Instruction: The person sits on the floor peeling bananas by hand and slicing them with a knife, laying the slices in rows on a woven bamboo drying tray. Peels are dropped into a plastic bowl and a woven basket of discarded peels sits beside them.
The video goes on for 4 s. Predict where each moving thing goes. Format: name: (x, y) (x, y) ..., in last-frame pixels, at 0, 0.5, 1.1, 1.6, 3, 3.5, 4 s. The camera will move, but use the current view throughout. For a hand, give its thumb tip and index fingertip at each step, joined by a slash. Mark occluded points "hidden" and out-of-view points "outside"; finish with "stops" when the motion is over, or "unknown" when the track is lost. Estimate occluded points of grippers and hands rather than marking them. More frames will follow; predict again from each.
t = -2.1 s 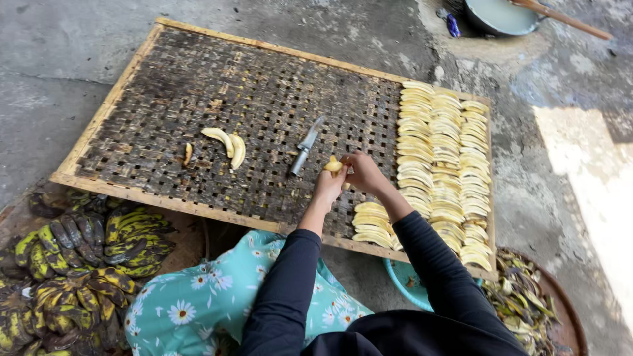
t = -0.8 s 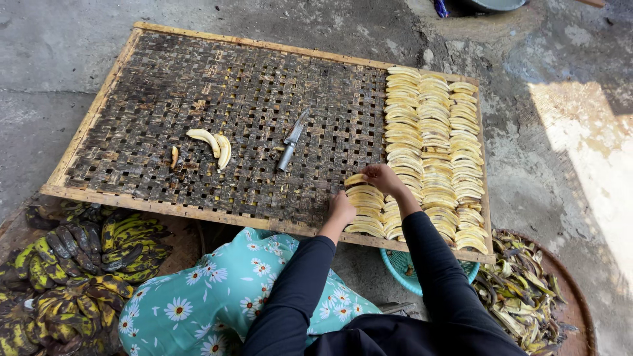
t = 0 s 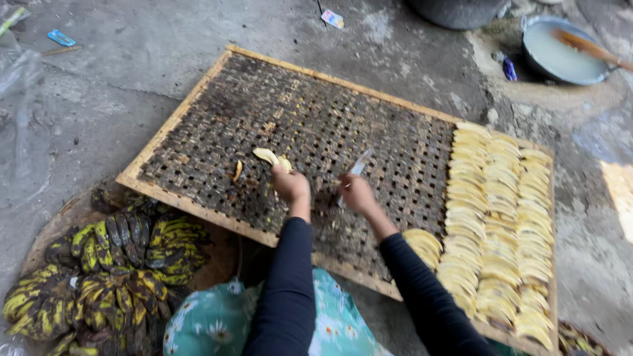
peeled banana cut lengthwise: (285, 164) (331, 205) (388, 255) (440, 241) hidden hidden hidden
peeled banana cut lengthwise: (266, 155) (265, 158) (273, 146) (361, 171) (388, 234) (379, 220) (394, 226)
left hand: (291, 170)/(281, 166) (284, 163)/(259, 166) (277, 160)/(269, 154) (368, 164)/(368, 167) (398, 231)/(393, 227) (392, 207)/(393, 216) (384, 205)/(395, 201)
right hand: (333, 183)/(337, 176) (287, 172)/(301, 164) (388, 268)/(387, 257) (442, 246)/(434, 235) (415, 219)/(414, 214) (412, 204)/(409, 202) (434, 215)/(432, 210)

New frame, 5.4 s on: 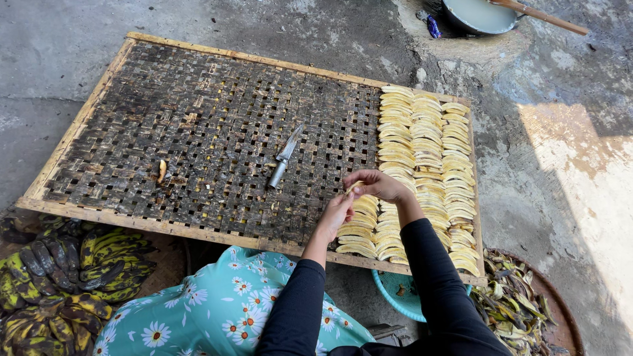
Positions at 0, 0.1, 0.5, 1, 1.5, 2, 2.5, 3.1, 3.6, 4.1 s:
peeled banana cut lengthwise: (350, 191) (348, 190) (360, 169) stops
left hand: (357, 186)/(360, 198) (351, 188)/(359, 192) (315, 179)/(312, 175) (258, 122)/(252, 116) (151, 181)/(155, 178) (196, 175)/(194, 171) (180, 168)/(183, 163) (117, 174)/(112, 169) (125, 170)/(123, 164) (136, 163)/(134, 159)
right hand: (353, 186)/(345, 179) (350, 182)/(345, 180) (364, 162)/(363, 158) (308, 169)/(307, 162) (172, 183)/(172, 167) (171, 169)/(175, 159) (187, 174)/(182, 173) (205, 180)/(205, 172) (206, 201)/(205, 181) (370, 227)/(370, 226)

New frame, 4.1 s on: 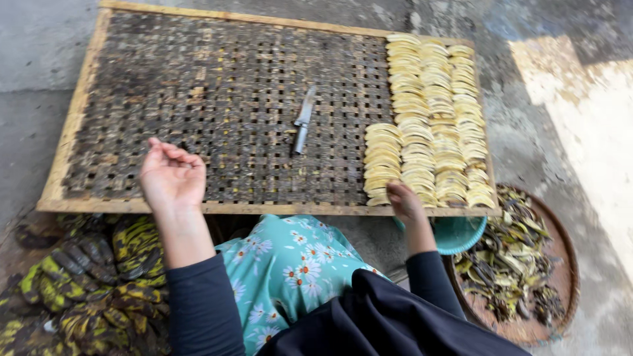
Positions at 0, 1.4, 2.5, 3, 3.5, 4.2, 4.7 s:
knife with gray handle: (305, 119) (305, 119) (298, 117) (295, 111) (302, 114) (329, 129) (478, 236)
small brown banana scrap: hidden (356, 200) hidden hidden hidden hidden (359, 184)
bunch of spotted bananas: (114, 311) (114, 311) (114, 311) (102, 307) (117, 303) (125, 333) (140, 242)
left hand: (154, 143)/(152, 139) (151, 138)/(149, 130) (117, 215)/(109, 207) (105, 307)/(85, 311) (108, 294)/(107, 276) (109, 322)/(114, 314) (108, 269)/(101, 243)
right hand: (388, 178)/(387, 178) (359, 195)/(357, 189) (286, 119)/(315, 106) (293, 124)/(312, 112) (306, 128)/(318, 119) (332, 141)/(331, 140) (457, 251)/(462, 245)

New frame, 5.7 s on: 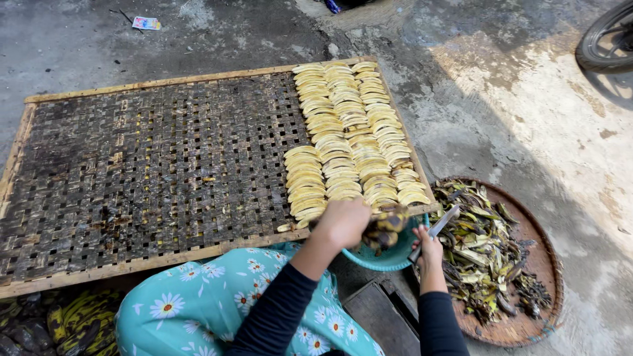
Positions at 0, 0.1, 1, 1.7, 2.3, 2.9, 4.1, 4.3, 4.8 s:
knife with gray handle: (435, 229) (434, 216) (418, 166) (414, 230) (433, 229) (443, 239) (423, 231) (429, 237) (494, 253)
woven bamboo drying tray: (208, 168) (208, 168) (197, 156) (200, 151) stops
bunch of spotted bananas: (384, 225) (384, 235) (371, 222) (377, 217) (378, 243) stops
single small banana: hidden hidden hidden hidden hidden (392, 191) (396, 214) (384, 195) (374, 183)
left hand: (354, 231)/(359, 221) (358, 237)/(364, 229) (368, 248)/(370, 237) (380, 229)/(381, 224) (394, 229)/(392, 208) (401, 202)/(391, 180) (393, 221)/(403, 206) (392, 209)/(395, 187) (377, 188)/(384, 182)
right hand: (418, 221)/(418, 222) (418, 202)/(415, 209) (405, 160)/(409, 164) (392, 227)/(395, 231) (406, 231)/(421, 230) (429, 232)/(433, 219) (442, 217)/(412, 226) (450, 220)/(424, 231) (502, 241)/(498, 243)

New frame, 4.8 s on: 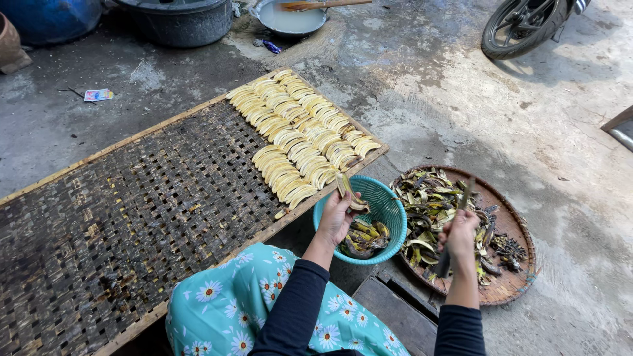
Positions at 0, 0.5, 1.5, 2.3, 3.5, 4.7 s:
knife with gray handle: (457, 220) (385, 204) (399, 189) (388, 203) (402, 206) hidden
single small banana: (344, 188) (362, 195) (365, 195) (346, 195) (367, 202) (326, 205)
left hand: (348, 191)/(352, 185) (359, 199)/(363, 183) (376, 198)/(372, 191) (352, 187)/(354, 184) (343, 189)/(351, 193) (305, 185)/(314, 183)
right hand: (459, 208)/(458, 212) (370, 215)/(370, 213) (379, 191)/(378, 191) (366, 207)/(367, 200) (382, 203)/(381, 200) (335, 230)/(330, 206)

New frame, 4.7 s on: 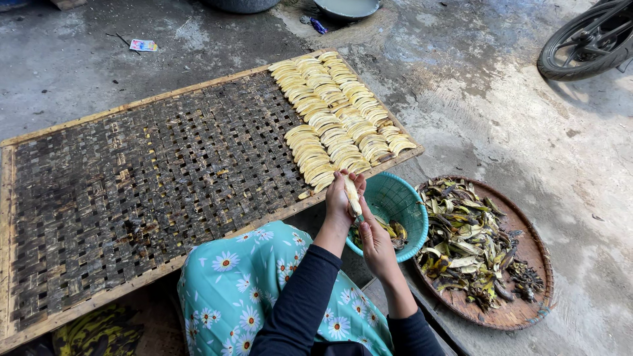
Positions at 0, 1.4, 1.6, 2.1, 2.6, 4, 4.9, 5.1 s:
knife with gray handle: hidden (379, 183) (417, 219) (370, 247) (364, 252) (413, 217) (422, 213) (428, 224)
single small banana: (352, 196) (334, 205) (295, 190) (259, 199) stops
left hand: (335, 172)/(345, 172) (348, 184)/(351, 182) (297, 178)/(290, 181) (260, 202)/(237, 216) (287, 188)/(270, 194) (404, 206)/(403, 197) (397, 204)/(405, 192) (403, 195)/(411, 185)
right hand: (361, 223)/(361, 198) (376, 186)/(387, 167) (402, 196)/(413, 198) (380, 257)/(371, 245) (357, 253)/(374, 252) (397, 221)/(399, 218) (435, 197)/(415, 212) (444, 205)/(423, 216)

